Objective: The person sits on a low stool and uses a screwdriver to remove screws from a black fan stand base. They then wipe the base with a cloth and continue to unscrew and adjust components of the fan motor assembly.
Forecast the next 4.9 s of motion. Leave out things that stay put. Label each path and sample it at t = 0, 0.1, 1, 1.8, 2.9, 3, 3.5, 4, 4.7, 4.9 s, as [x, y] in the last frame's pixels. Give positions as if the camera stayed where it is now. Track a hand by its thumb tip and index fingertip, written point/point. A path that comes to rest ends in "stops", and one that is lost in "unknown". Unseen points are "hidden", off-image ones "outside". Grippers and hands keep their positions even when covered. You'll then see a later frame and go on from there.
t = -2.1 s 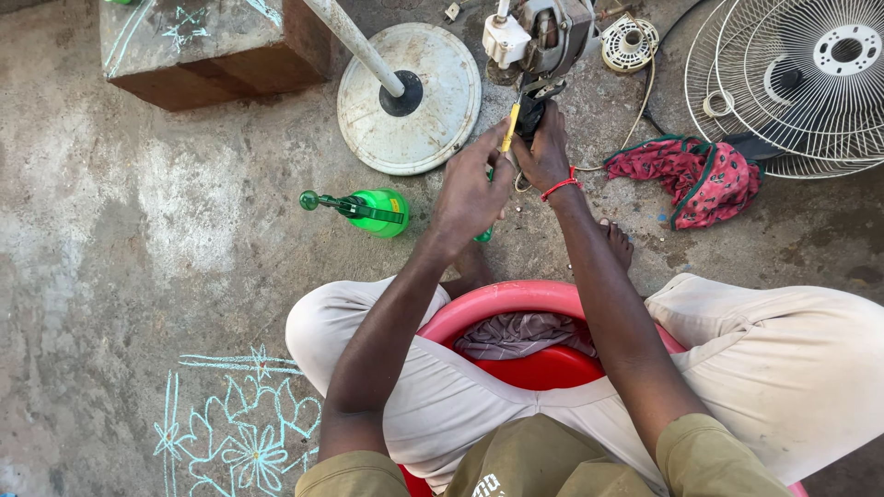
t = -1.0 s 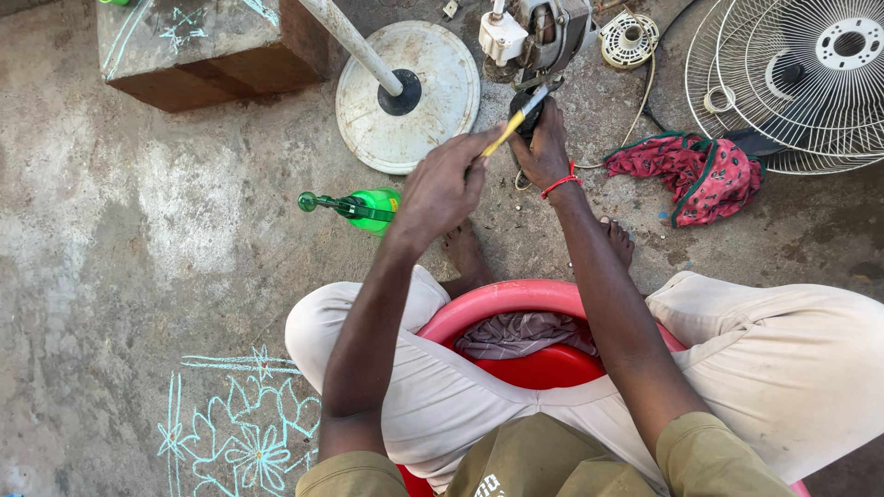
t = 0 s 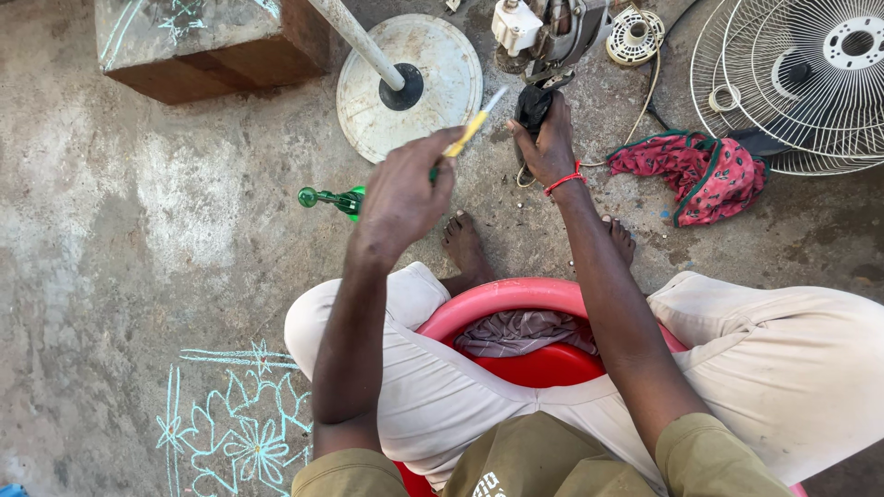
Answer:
fan motor assembly with black neck: [552, 33] [554, 32] [549, 32] [535, 37] [546, 34] [545, 34] [540, 38] [539, 45] [528, 66] [534, 64]
yellow and green screwdriver: [456, 148] [487, 147] [499, 132] [485, 137] [499, 135] [496, 111] [499, 123] [490, 114] [484, 136] [500, 159]
left hand: [441, 169]/[455, 137] [474, 160]/[489, 119] [494, 147]/[503, 109] [481, 154]/[489, 115] [486, 170]/[490, 129] [480, 166]/[480, 123] [497, 167]/[499, 125] [492, 138]/[493, 80] [487, 152]/[484, 94] [498, 178]/[502, 119]
right hand: [508, 124]/[534, 99] [511, 125]/[536, 99] [510, 129]/[532, 101] [499, 132]/[520, 104] [505, 131]/[527, 101] [503, 131]/[527, 103] [505, 133]/[527, 101] [500, 136]/[526, 109] [489, 145]/[519, 113] [497, 143]/[521, 116]

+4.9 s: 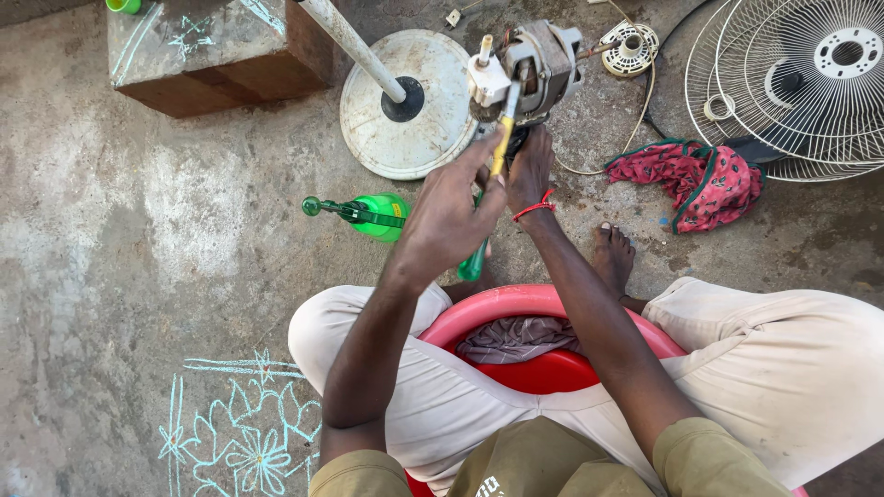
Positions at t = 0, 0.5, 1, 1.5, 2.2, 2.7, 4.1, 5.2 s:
fan motor assembly with black neck: [532, 75] [513, 73] [522, 75] [517, 73] [512, 71] [517, 69] [531, 107] [539, 100]
yellow and green screwdriver: [497, 163] [433, 105] [454, 95] [455, 100] [457, 99] [464, 100] [466, 107] [483, 181]
left hand: [496, 181]/[500, 124] [459, 116]/[435, 76] [508, 103]/[464, 63] [507, 105]/[462, 82] [512, 100]/[460, 82] [518, 100]/[468, 83] [497, 130]/[480, 81] [485, 185]/[489, 143]
right hand: [496, 150]/[519, 125] [488, 153]/[509, 127] [495, 158]/[514, 125] [549, 114]/[584, 63] [560, 119]/[540, 127] [528, 109]/[536, 112] [570, 112]/[552, 79] [583, 91]/[555, 91]

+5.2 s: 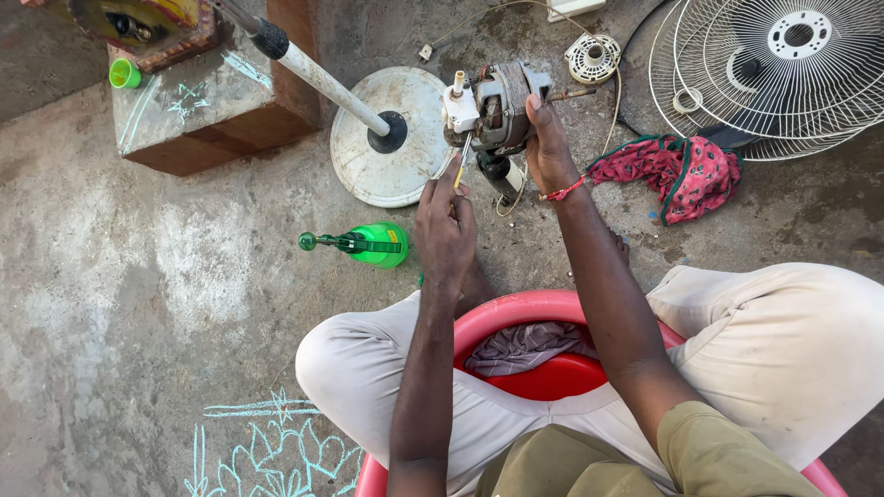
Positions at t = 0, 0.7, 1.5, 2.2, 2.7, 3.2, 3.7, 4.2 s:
yellow and green screwdriver: [454, 191] [470, 198] [461, 200] [458, 208] [412, 191] [408, 197] [412, 235] [422, 223]
left hand: [458, 194]/[455, 155] [475, 195]/[468, 156] [467, 194]/[460, 151] [465, 216]/[452, 179] [417, 194]/[408, 162] [409, 199]/[409, 163] [412, 233]/[418, 201] [424, 205]/[422, 165]
right hand: [537, 97]/[516, 100] [550, 99]/[526, 89] [528, 109]/[520, 88] [542, 101]/[516, 86] [537, 103]/[510, 97] [545, 97]/[525, 96] [547, 95]/[522, 86] [550, 97]/[527, 75]

